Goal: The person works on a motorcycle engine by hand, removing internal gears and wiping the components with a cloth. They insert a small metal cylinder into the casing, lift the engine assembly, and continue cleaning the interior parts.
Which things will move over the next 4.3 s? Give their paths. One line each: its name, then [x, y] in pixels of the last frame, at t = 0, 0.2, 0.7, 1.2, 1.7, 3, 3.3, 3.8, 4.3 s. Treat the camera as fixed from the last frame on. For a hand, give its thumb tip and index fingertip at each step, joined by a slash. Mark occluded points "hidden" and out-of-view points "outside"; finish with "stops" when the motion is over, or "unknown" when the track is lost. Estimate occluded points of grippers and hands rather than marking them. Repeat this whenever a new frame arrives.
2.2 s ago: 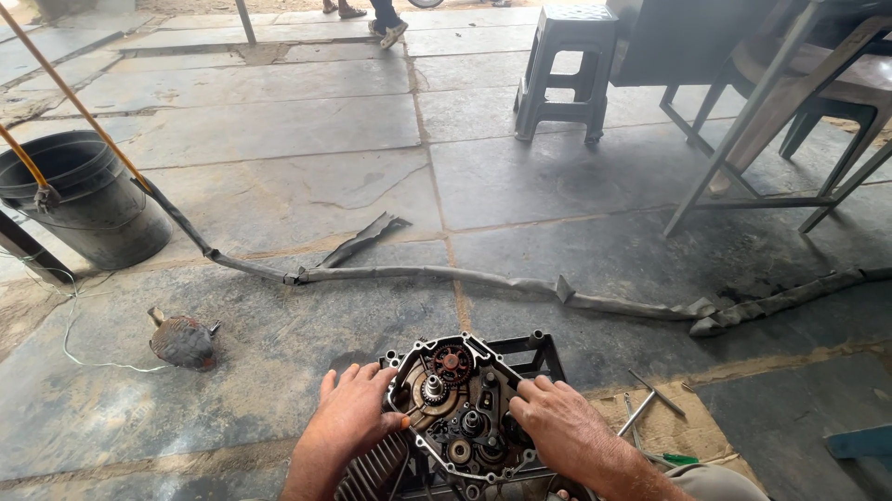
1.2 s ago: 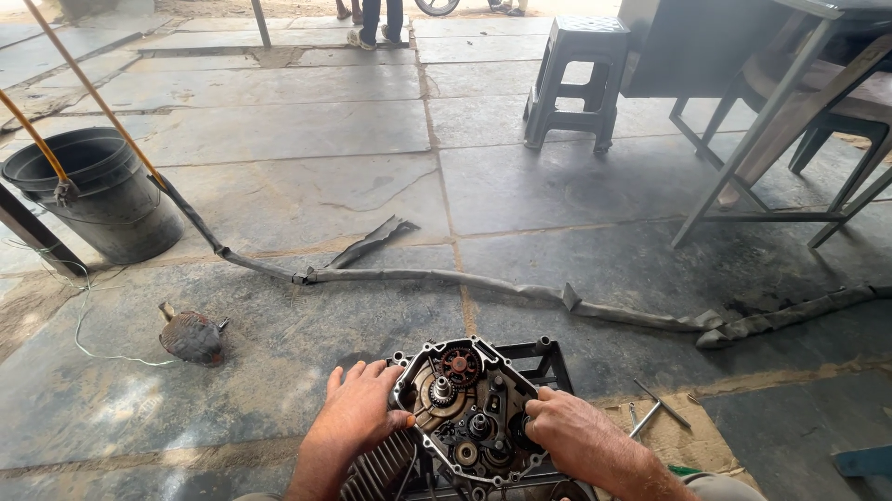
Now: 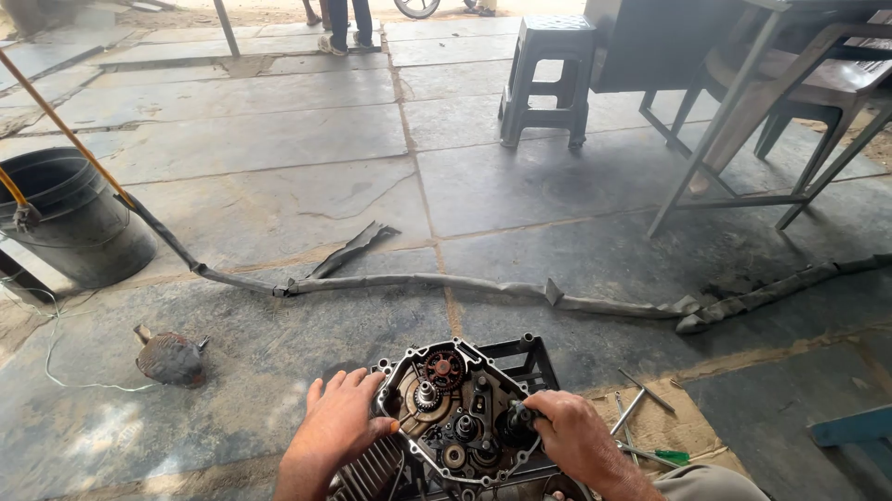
dark green cloth rag: [517, 419] [521, 416] [520, 419] [548, 389] [521, 419] [508, 431] [514, 418] [526, 397] [538, 375]
right hand: [535, 419]/[526, 404] [545, 413]/[535, 401] [527, 430]/[525, 416] [556, 397]/[549, 378] [526, 432]/[539, 426] [525, 434]/[517, 424] [520, 440]/[512, 441] [509, 443]/[504, 459] [539, 380]/[534, 367]

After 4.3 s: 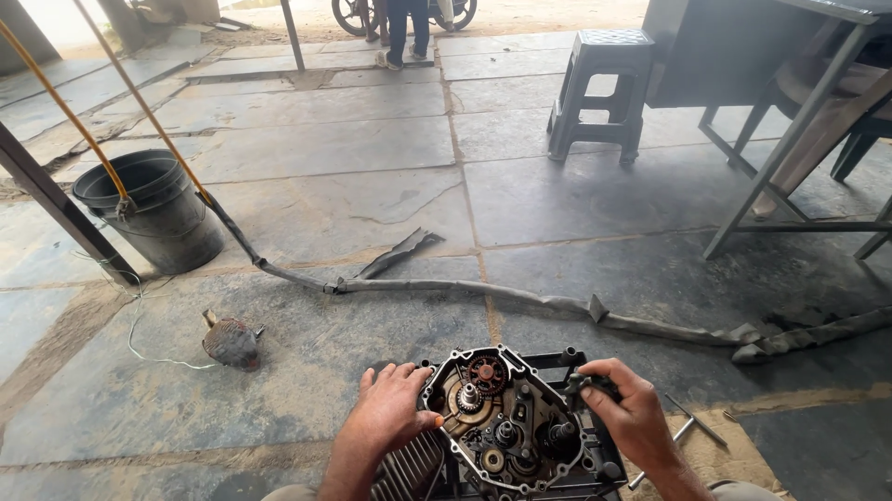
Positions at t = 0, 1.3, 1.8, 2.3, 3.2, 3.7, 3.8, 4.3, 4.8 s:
dark green cloth rag: [585, 385] [594, 382] [580, 383] [569, 397] [558, 406] stops
left hand: [440, 426]/[427, 373] [444, 433]/[431, 380] [447, 432]/[433, 379] [446, 433]/[433, 379] [454, 434]/[441, 388] [509, 440]/[494, 420] [505, 445]/[492, 431] [503, 434]/[494, 431] [499, 434]/[493, 432]
right hand: [586, 391]/[582, 378] [594, 383]/[592, 377] [576, 382]/[575, 377] [565, 395]/[565, 388] [566, 404]/[553, 384] [568, 403]/[559, 382] stops

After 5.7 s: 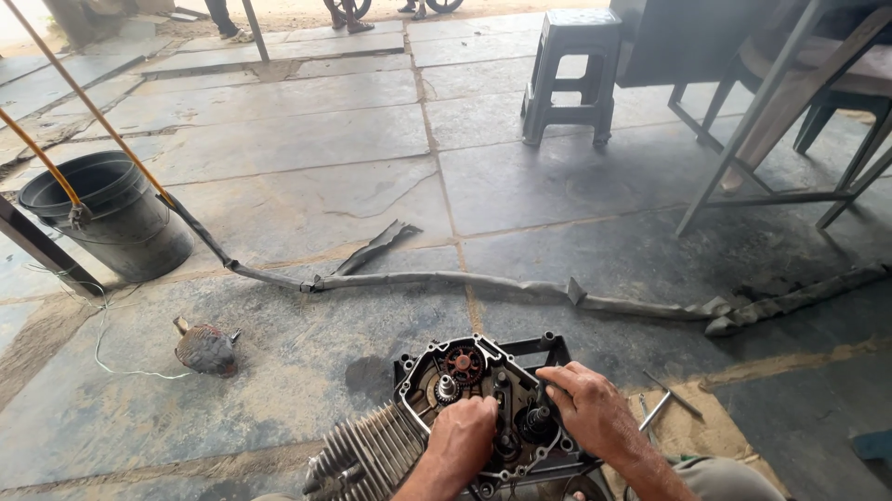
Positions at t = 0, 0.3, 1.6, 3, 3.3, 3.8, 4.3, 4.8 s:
dark green cloth rag: [541, 394] [545, 394] [545, 396] [541, 394] [550, 372] [635, 318] [744, 249] [876, 165]
right hand: [550, 390]/[540, 371] [552, 390]/[542, 370] [552, 392]/[542, 372] [550, 387]/[541, 370] [555, 368]/[548, 352] [864, 175]/[849, 168] [821, 161]/[811, 160] [821, 152]/[813, 155]

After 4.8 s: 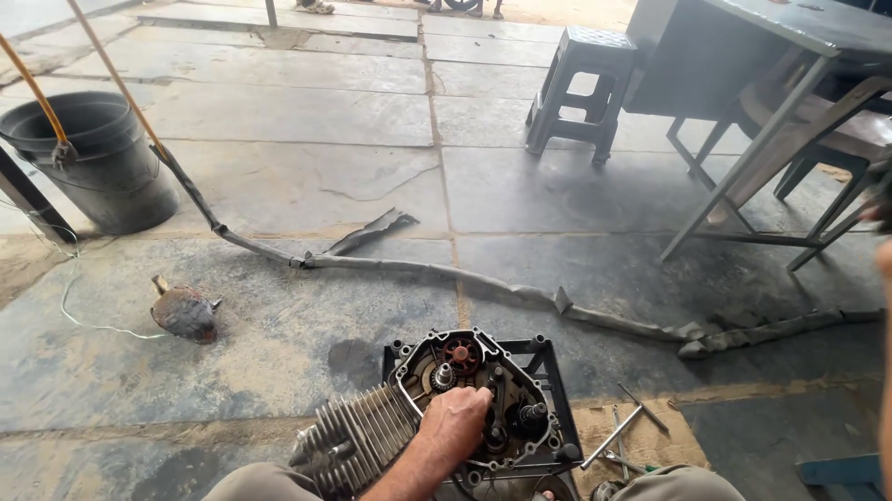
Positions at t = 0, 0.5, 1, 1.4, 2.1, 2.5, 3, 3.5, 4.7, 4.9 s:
dark green cloth rag: [878, 195] [818, 232] outside [513, 385] [494, 372] [505, 382] [487, 393] [486, 402] stops
left hand: [470, 410]/[475, 407] [488, 406]/[476, 395] [481, 413]/[471, 401] [494, 407]/[476, 398] [462, 346]/[474, 343] [476, 353]/[481, 346] [466, 349]/[474, 346] [478, 355]/[481, 351] [465, 349]/[477, 358] [472, 358]/[476, 352]
right hand: [829, 177]/[821, 179] [753, 152]/[750, 157] [802, 174]/[798, 182] [515, 345]/[519, 346] [492, 369]/[500, 364] [498, 357]/[503, 352] [490, 367]/[482, 356] [495, 375]/[488, 364] stops

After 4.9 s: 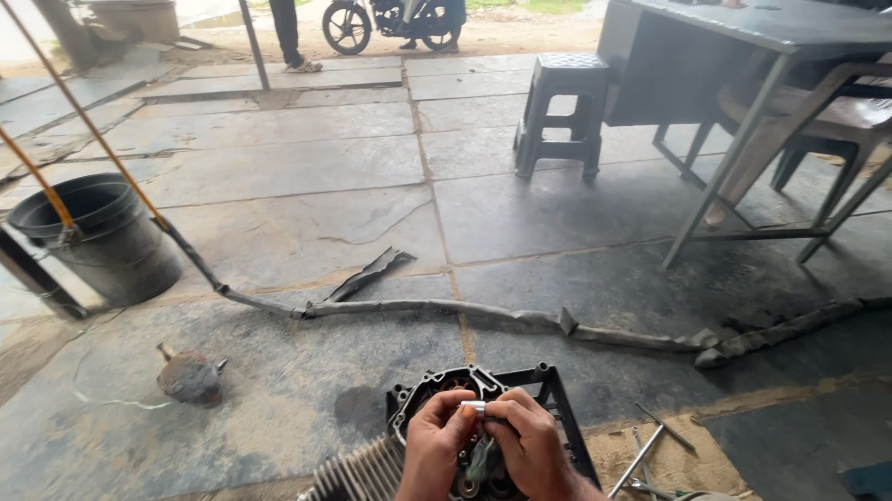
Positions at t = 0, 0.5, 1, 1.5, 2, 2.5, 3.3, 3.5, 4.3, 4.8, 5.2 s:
dark green cloth rag: [482, 454] [495, 465] [462, 428] [480, 441] [500, 455] [504, 464] [524, 448] [523, 413] [496, 433] [493, 443] [488, 449]
small shiny metal cylinder: [472, 408] [485, 398] [434, 414] [481, 405] [495, 398] [490, 407] [497, 413] [498, 416] [480, 400] [477, 403] [485, 389]
left hand: [470, 405]/[474, 398] [474, 393]/[477, 395] [434, 413]/[430, 397] [461, 405]/[470, 409] [478, 405]/[477, 387] [491, 420]/[484, 403] [504, 431]/[497, 409] [506, 431]/[498, 412] [477, 411]/[475, 389] [475, 403]/[474, 394] [481, 396]/[480, 386]
right hand: [489, 423]/[485, 408] [498, 414]/[493, 402] [449, 432]/[459, 410] [496, 417]/[499, 404] [504, 412]/[507, 398] [496, 422]/[497, 406] [515, 431]/[510, 415] [517, 429]/[511, 410] [487, 417]/[485, 401] [484, 417]/[488, 403] [491, 406]/[494, 397]

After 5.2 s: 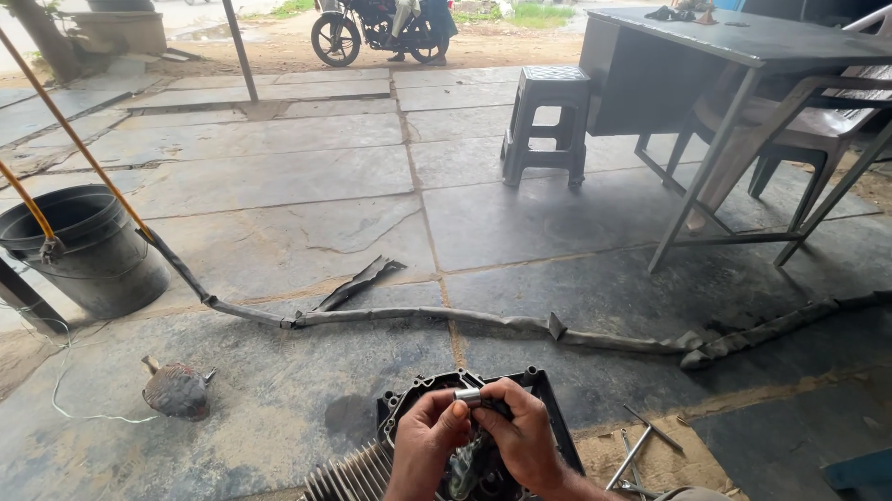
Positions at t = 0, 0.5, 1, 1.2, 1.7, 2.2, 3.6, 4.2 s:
dark green cloth rag: [470, 456] [485, 431] [453, 415] [467, 432] [503, 477] [453, 429] [470, 431] [468, 424]
small shiny metal cylinder: [467, 397] [455, 402] [462, 409] [465, 412] [472, 419] hidden hidden hidden
left hand: [462, 404]/[462, 394] [457, 406]/[456, 387] [470, 431]/[437, 370] [462, 438]/[440, 378] [474, 431]/[446, 380] [461, 419]/[434, 376] [480, 441]/[465, 389] [472, 442]/[445, 380]
right hand: [473, 414]/[475, 405] [475, 419]/[472, 412] [463, 421]/[462, 392] [457, 434]/[453, 412] [486, 389]/[479, 415] [474, 418]/[457, 409] [482, 415]/[472, 408] [486, 414]/[476, 399]

